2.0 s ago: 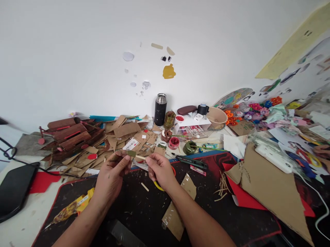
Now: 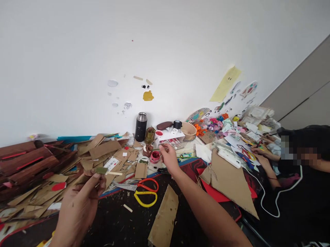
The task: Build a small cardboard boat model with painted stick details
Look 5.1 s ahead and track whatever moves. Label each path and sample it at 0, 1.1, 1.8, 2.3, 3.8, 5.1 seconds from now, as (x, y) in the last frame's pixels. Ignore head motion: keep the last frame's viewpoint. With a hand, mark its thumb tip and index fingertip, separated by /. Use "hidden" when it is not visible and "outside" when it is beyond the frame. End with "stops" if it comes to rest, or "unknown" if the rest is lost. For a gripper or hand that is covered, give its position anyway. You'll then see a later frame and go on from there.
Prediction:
green-painted cardboard piece with wooden stick: (100, 171) (104, 172) (105, 172) (106, 172) (108, 173) (110, 174)
thin green paintbrush: (166, 149) (168, 146) (165, 156) (163, 159) stops
left hand: (103, 172)/(94, 176) (111, 176)/(99, 177) (113, 176)/(99, 177) (110, 173)/(101, 179) (112, 174)/(104, 177) (112, 173)/(105, 177)
right hand: (159, 144)/(160, 146) (162, 141)/(161, 149) (159, 152)/(158, 159) (157, 156)/(154, 155) (158, 152)/(157, 158) (157, 154)/(154, 158)

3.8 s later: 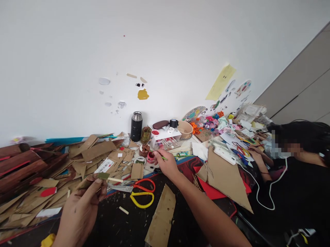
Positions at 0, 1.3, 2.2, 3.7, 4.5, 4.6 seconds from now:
thin green paintbrush: (161, 157) (160, 158) (155, 161) stops
right hand: (155, 152)/(153, 158) (154, 154)/(150, 158) (149, 160)/(147, 162) stops

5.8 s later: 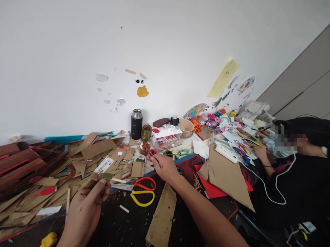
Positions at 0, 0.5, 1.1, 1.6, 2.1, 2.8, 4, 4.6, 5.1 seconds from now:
thin green paintbrush: (157, 161) (161, 157) (162, 154) (164, 155) (166, 154) (161, 156) (160, 152) (163, 153) (164, 154)
right hand: (152, 158)/(150, 162) (155, 153)/(153, 160) (155, 151)/(154, 156) (158, 149)/(154, 156) (160, 147)/(155, 154) (156, 149)/(152, 157) (154, 146)/(152, 154) (157, 147)/(154, 155) (158, 149)/(155, 156)

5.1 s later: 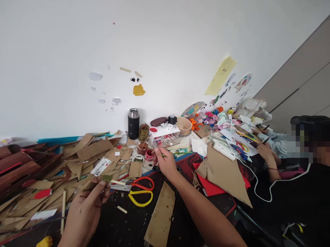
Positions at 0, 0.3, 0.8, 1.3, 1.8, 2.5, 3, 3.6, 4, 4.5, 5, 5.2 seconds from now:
green-painted cardboard piece with wooden stick: (106, 178) (105, 178) (105, 178) (95, 177) (96, 177) (96, 177) (93, 177) stops
thin green paintbrush: (161, 153) (166, 151) (167, 155) (162, 161) (153, 167) (155, 168) (154, 171) (154, 170) (145, 175) (139, 179) (145, 180) (151, 177)
left hand: (109, 179)/(100, 183) (110, 179)/(101, 183) (107, 179)/(100, 181) (99, 176)/(91, 181) (100, 177)/(93, 181) (99, 176)/(93, 181) (97, 176)/(90, 181) (93, 176)/(84, 180) (96, 176)/(88, 182) (100, 176)/(94, 183) (96, 176)/(91, 183) (95, 176)/(89, 183)
right hand: (156, 148)/(152, 155) (161, 145)/(157, 152) (161, 147)/(157, 154) (158, 151)/(153, 163) (147, 159)/(142, 173) (149, 160)/(146, 173) (146, 164)/(145, 178) (148, 162)/(146, 176) (142, 167)/(139, 181) (138, 171)/(133, 185) (144, 171)/(140, 184) (148, 168)/(145, 182)

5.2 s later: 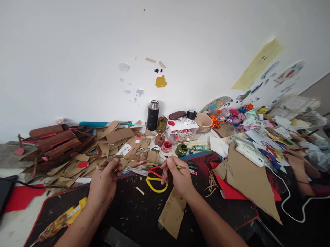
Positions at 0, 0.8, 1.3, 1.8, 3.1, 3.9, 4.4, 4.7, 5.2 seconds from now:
green-painted cardboard piece with wooden stick: (117, 157) (119, 156) (123, 158) (123, 157) (120, 156) (124, 158) stops
thin green paintbrush: (169, 167) (178, 162) (174, 160) (172, 162) (175, 165) (175, 163) (174, 165) (180, 165) (169, 167)
left hand: (120, 157)/(116, 162) (124, 158)/(116, 162) (127, 159)/(120, 162) (127, 159)/(121, 163) (123, 157)/(116, 162) (128, 159)/(123, 164) (129, 160)/(123, 165) (124, 159)/(118, 163) (127, 159)/(121, 165)
right hand: (168, 158)/(162, 170) (173, 153)/(167, 164) (170, 151)/(164, 162) (169, 153)/(162, 164) (172, 155)/(166, 167) (172, 153)/(165, 165) (173, 154)/(165, 167) (179, 154)/(170, 166) (169, 157)/(161, 170)

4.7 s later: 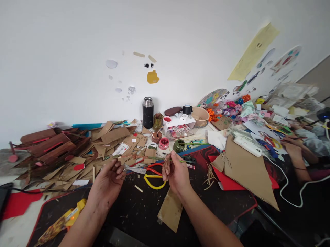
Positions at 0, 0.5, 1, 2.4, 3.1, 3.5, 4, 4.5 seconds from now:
green-painted cardboard piece with wooden stick: (115, 157) (117, 158) (120, 160) (118, 159) (116, 158) (116, 158) (105, 159) (100, 164)
thin green paintbrush: (175, 161) (165, 164) (168, 164) (173, 161) (175, 161) (174, 162) (174, 162) (172, 163)
left hand: (119, 159)/(113, 163) (122, 159)/(117, 165) (124, 160)/(119, 165) (121, 163)/(116, 163) (120, 161)/(114, 163) (121, 161)/(114, 164) (112, 162)/(104, 163) (109, 167)/(102, 165)
right hand: (174, 150)/(166, 163) (163, 154)/(157, 167) (166, 153)/(160, 165) (172, 150)/(165, 162) (174, 150)/(167, 161) (173, 151)/(167, 162) (172, 152)/(167, 163) (169, 152)/(162, 165)

